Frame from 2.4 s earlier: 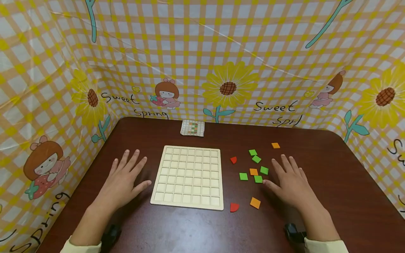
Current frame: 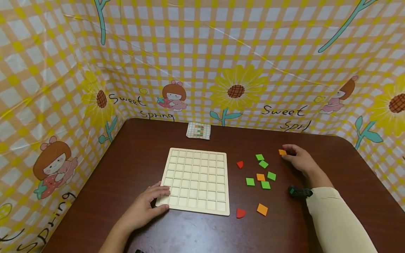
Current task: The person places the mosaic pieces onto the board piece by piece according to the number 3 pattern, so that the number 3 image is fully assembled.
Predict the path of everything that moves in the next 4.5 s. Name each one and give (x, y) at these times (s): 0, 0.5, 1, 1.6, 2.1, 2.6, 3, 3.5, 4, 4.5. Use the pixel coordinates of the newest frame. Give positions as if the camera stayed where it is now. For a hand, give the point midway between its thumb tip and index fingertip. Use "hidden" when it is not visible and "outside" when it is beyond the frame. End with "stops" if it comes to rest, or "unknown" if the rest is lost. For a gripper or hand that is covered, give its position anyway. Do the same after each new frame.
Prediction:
orange square tile: (282, 152) (282, 153) (282, 153) (268, 146) (248, 145) (229, 145) (213, 148) (197, 152) (189, 153) (189, 159)
right hand: (291, 149) (291, 151) (290, 152) (276, 145) (257, 144) (239, 144) (224, 147) (209, 150) (200, 152) (200, 157)

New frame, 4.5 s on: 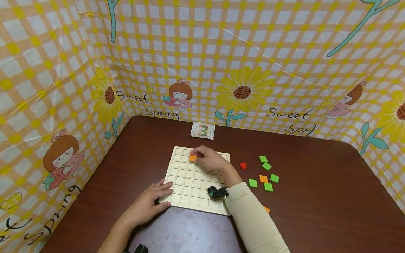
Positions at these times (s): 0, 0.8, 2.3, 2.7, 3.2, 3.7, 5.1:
right hand: (204, 157) (203, 159) (225, 150) (247, 149) (270, 152) (273, 156) (269, 159)

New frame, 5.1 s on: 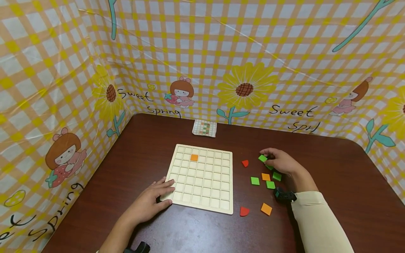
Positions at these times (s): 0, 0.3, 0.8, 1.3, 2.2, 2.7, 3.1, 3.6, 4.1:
green square tile: (263, 158) (263, 158) (263, 158) (264, 158) (253, 153) (239, 152) (231, 151) (220, 150) (205, 153)
right hand: (271, 157) (272, 157) (272, 157) (273, 157) (263, 153) (250, 151) (241, 150) (230, 149) (216, 152)

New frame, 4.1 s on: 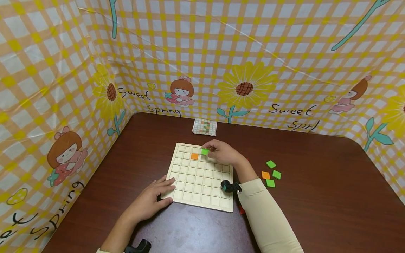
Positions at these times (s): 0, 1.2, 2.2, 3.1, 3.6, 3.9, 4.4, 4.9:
right hand: (216, 151) (213, 156) (237, 153) (254, 161) stops

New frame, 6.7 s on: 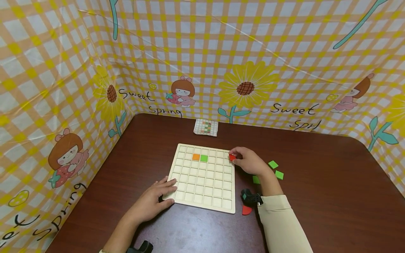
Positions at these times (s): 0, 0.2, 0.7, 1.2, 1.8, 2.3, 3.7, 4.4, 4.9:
red quarter-circle tile: (232, 157) (228, 156) (219, 156) (213, 157) (211, 159) stops
right hand: (241, 157) (237, 156) (228, 156) (223, 157) (221, 159) (221, 159) (223, 158) (259, 156) (280, 159)

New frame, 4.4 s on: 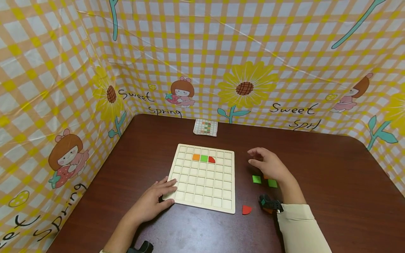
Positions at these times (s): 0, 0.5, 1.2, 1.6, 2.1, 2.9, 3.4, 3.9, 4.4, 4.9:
green square tile: (272, 164) (272, 164) (273, 164) (274, 164) (271, 163) (247, 160) (228, 160) (216, 163) (212, 166) (211, 166)
right hand: (258, 156) (279, 159) (281, 163) (281, 163) (279, 162) (256, 158) (238, 158) (226, 162) (222, 165) (222, 165)

